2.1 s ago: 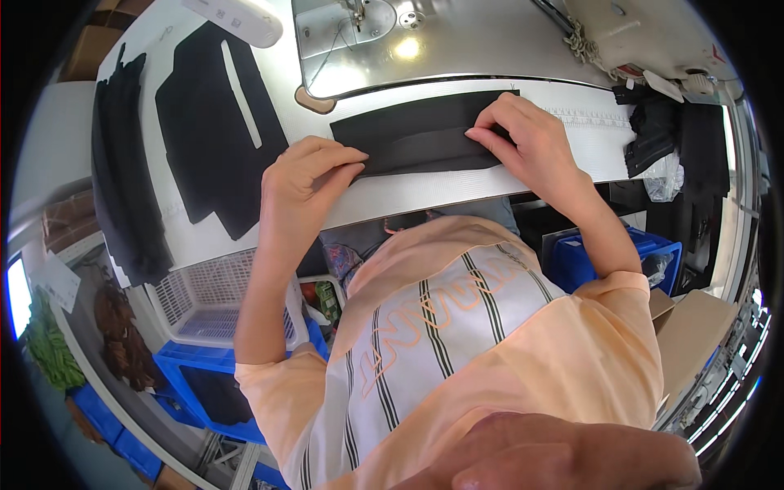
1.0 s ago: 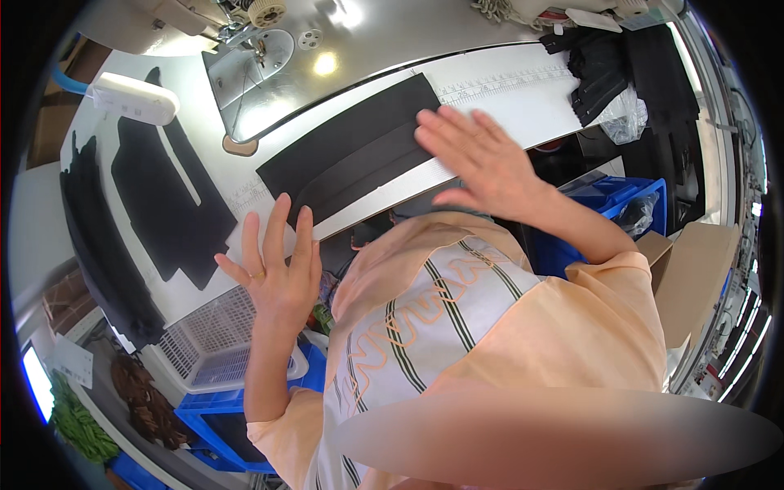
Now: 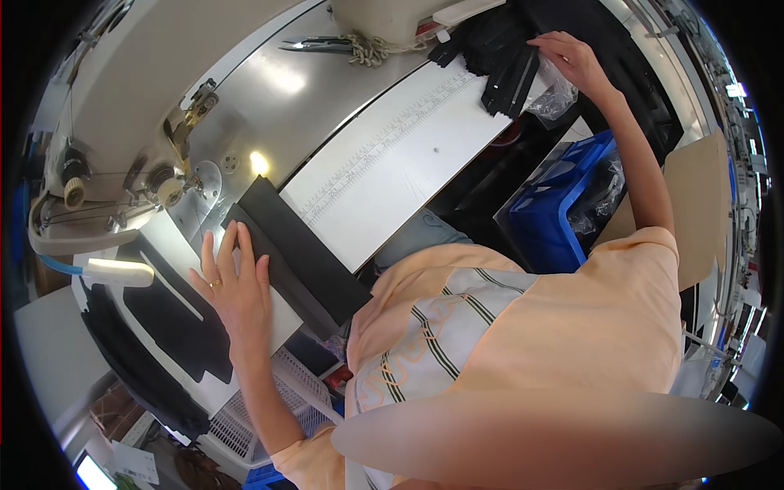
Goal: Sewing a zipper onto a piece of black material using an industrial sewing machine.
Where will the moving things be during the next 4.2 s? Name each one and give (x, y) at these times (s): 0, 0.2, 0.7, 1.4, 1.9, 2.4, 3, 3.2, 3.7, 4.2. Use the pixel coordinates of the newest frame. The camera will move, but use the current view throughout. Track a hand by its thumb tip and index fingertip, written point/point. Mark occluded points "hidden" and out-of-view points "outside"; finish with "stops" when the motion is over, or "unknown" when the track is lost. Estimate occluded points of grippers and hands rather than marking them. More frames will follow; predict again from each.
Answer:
black fabric rectangle with gray folded strip: (296, 257) (297, 258) (305, 247) (306, 246) (306, 244) (299, 236) (298, 240) (296, 239) (298, 241) (282, 231)
black zipper: hidden hidden (323, 206) (308, 196) (282, 261) (277, 253) (271, 256) (269, 254) (271, 255) (262, 254)
left hand: (260, 256)/(240, 227) (266, 257)/(241, 232) (277, 252)/(253, 235) (280, 252)/(254, 236) (255, 243)/(245, 221) (250, 242)/(239, 233) (247, 242)/(240, 229) (246, 242)/(239, 229) (237, 240)/(232, 232) (228, 231)/(224, 217)
right hand: (543, 49)/(531, 39) (520, 45)/(501, 33) (296, 150)/(283, 152) (307, 155)/(284, 159) (278, 232)/(254, 237) (270, 219)/(256, 220) (265, 223)/(243, 208) (263, 223)/(240, 208) (263, 221)/(239, 211) (331, 335)/(293, 318)

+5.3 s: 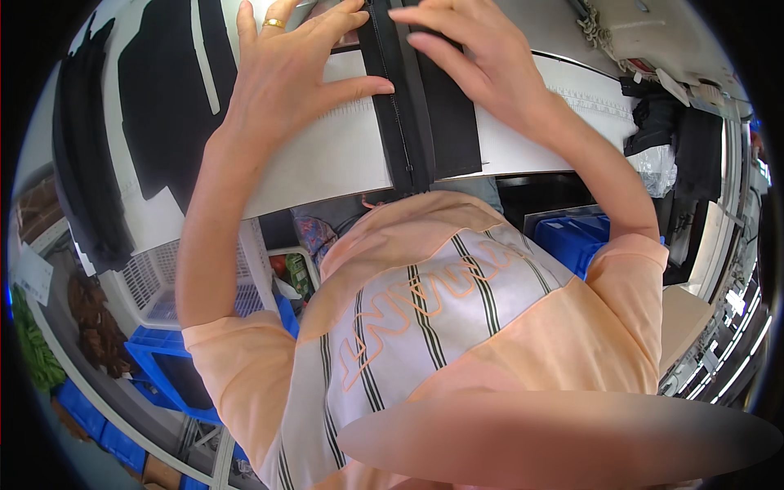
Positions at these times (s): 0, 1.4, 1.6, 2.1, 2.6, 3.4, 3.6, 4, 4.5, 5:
black fabric rectangle with gray folded strip: (439, 98) (427, 99) (429, 98) (427, 99) (444, 103) (442, 100) (442, 100) (501, 100) (498, 102) (447, 126)
black zipper: (396, 96) (389, 88) (389, 87) (387, 87) (405, 90) (409, 91) (408, 89) (471, 87) (469, 89) (383, 89)
black fabric panel with slot: (174, 92) (174, 92) (174, 92) (174, 92) (174, 92) (177, 85) (186, 83) (291, 125) (327, 92) (327, 92)
left hand: (378, 87)/(360, 12) (378, 97)/(351, 31) (378, 98)/(354, 35) (370, 88)/(357, 28) outside (200, 173)/(205, 124) (198, 179)/(215, 122) (320, 233)/(322, 201) (366, 192)/(374, 150) (377, 222)/(377, 166)
right hand: (412, 52)/(398, 25) (392, 60)/(382, 23) (392, 61)/(383, 23) (388, 63)/(384, 24) (413, 69)/(412, 27) (418, 64)/(412, 25) (422, 63)/(412, 23) (487, 65)/(491, 33) (484, 66)/(488, 33) (411, 69)/(402, 35)

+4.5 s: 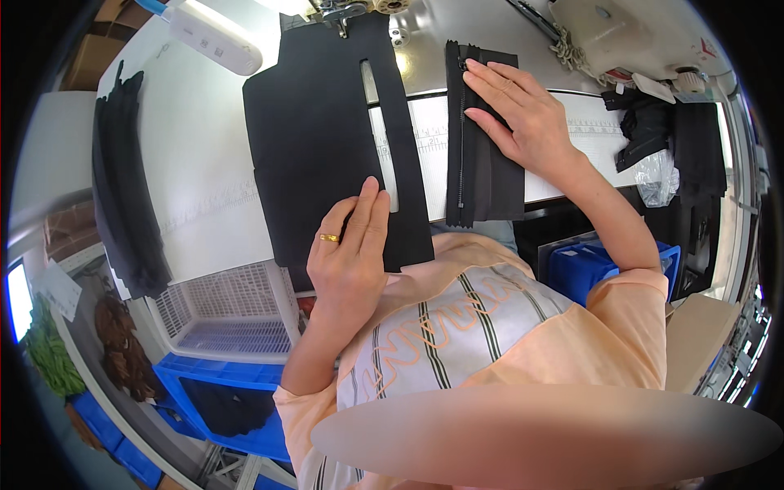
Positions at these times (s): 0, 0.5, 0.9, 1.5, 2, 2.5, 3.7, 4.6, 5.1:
black fabric rectangle with gray folded strip: (488, 141) (444, 169) (449, 173) stops
black zipper: (461, 132) (385, 140) (390, 137) stops
left hand: (375, 232)/(380, 195) (382, 256)/(378, 209) (372, 261)/(389, 212) (377, 259)/(400, 227) (385, 256)/(397, 232) (382, 262)/(398, 227) (362, 99)/(367, 77) (373, 115)/(363, 82) (369, 112)/(364, 76)
right hand: (472, 109)/(470, 78) (408, 120)/(396, 90) (415, 123)/(397, 93) (421, 130)/(394, 84) (417, 125)/(393, 80) (418, 124)/(390, 78) (413, 124)/(391, 84) (411, 122)/(397, 87) (409, 123)/(404, 93)

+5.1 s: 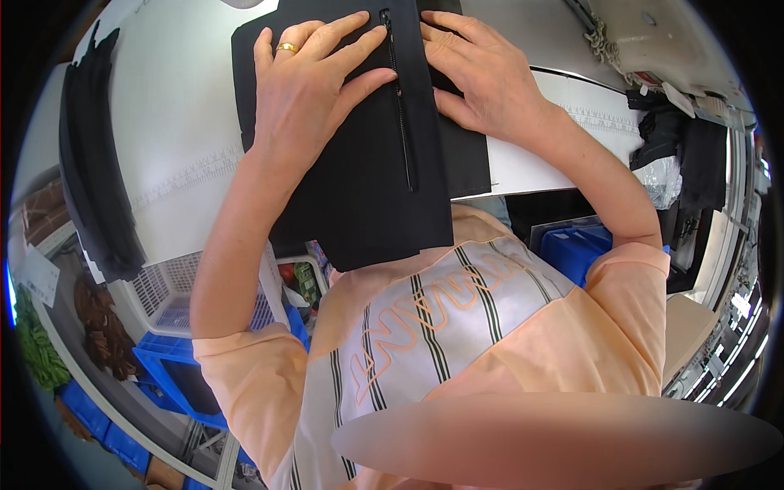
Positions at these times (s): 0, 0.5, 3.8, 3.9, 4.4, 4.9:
black fabric rectangle with gray folded strip: (463, 149) (463, 150) (455, 87) stops
black zipper: (402, 100) (400, 101) (389, 66) stops
black fabric panel with slot: (349, 129) (347, 125) (339, 99) stops
left hand: (378, 72)/(377, 31) (386, 83)/(382, 40) (376, 48)/(367, 10) stops
right hand: (421, 88)/(422, 54) (427, 94)/(409, 47) (388, 30)/outside (400, 29)/outside (399, 25)/outside (402, 25)/(391, 1)

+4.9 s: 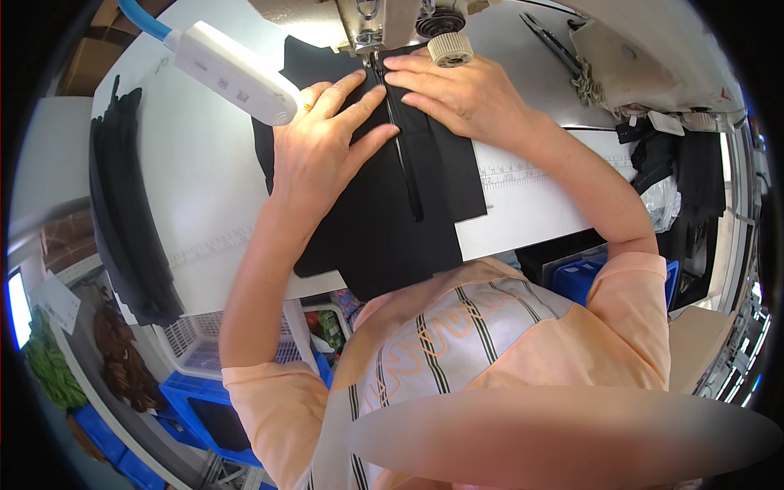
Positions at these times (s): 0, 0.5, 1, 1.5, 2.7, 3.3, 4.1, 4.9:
black fabric rectangle with gray folded strip: (458, 162) (453, 153) (455, 153) (452, 157) (445, 152) (445, 136) (454, 144) (453, 142)
black zipper: (401, 145) (393, 133) (393, 130) (389, 134) (391, 136) (386, 122) (395, 143) (392, 131)
black fabric panel with slot: (360, 175) (356, 166) (358, 164) (356, 167) (339, 135) (331, 129) (348, 161) (352, 156)
left hand: (387, 128)/(375, 91) (378, 116)/(369, 81) (385, 121)/(373, 88) (384, 125)/(369, 90) (372, 192)/(369, 170) (376, 172)/(360, 161) (385, 242)/(394, 203) (376, 249)/(386, 216)
right hand: (405, 99)/(393, 76) (402, 90)/(391, 68) (385, 52)/(388, 35) (424, 80)/(385, 62) (467, 256)/(466, 238) (423, 209)/(407, 202) (428, 260)/(428, 229) (434, 261)/(433, 237)

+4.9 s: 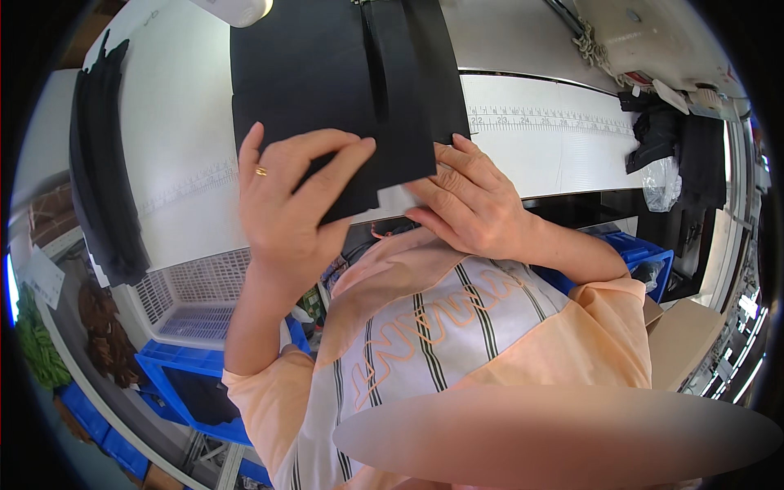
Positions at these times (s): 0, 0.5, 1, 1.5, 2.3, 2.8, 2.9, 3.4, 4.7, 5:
black fabric rectangle with gray folded strip: (442, 80) (441, 82) (441, 82) (437, 64) (434, 54) (430, 41) (428, 35) (420, 11) (408, 10) (400, 9)
black zipper: (375, 64) (378, 72) (377, 72) (377, 73) (374, 57) (371, 45) (369, 40) (366, 23) (363, 8) (362, 10)
black fabric panel with slot: (328, 83) (330, 90) (328, 89) (327, 91) (334, 93) (330, 81) (328, 74) (332, 57) (318, 6) (311, 8)
left hand: (350, 189)/(362, 148) (365, 190)/(379, 157) (369, 186)/(382, 154) (394, 203)/(387, 156) (365, 115)/(354, 67) (358, 92)/(348, 48) (355, 82)/(346, 41) (343, 49)/(348, 25) (363, 57)/(352, 21) (360, 59)/(355, 28)
right hand: (417, 212)/(416, 183) (415, 213)/(425, 195) (414, 213)/(425, 193) (432, 170)/(419, 141) (420, 167)/(394, 133) (414, 146)/(390, 109) (412, 138)/(387, 100) (400, 100)/(377, 64) outside/(397, 2) (392, 50)/(378, 19)

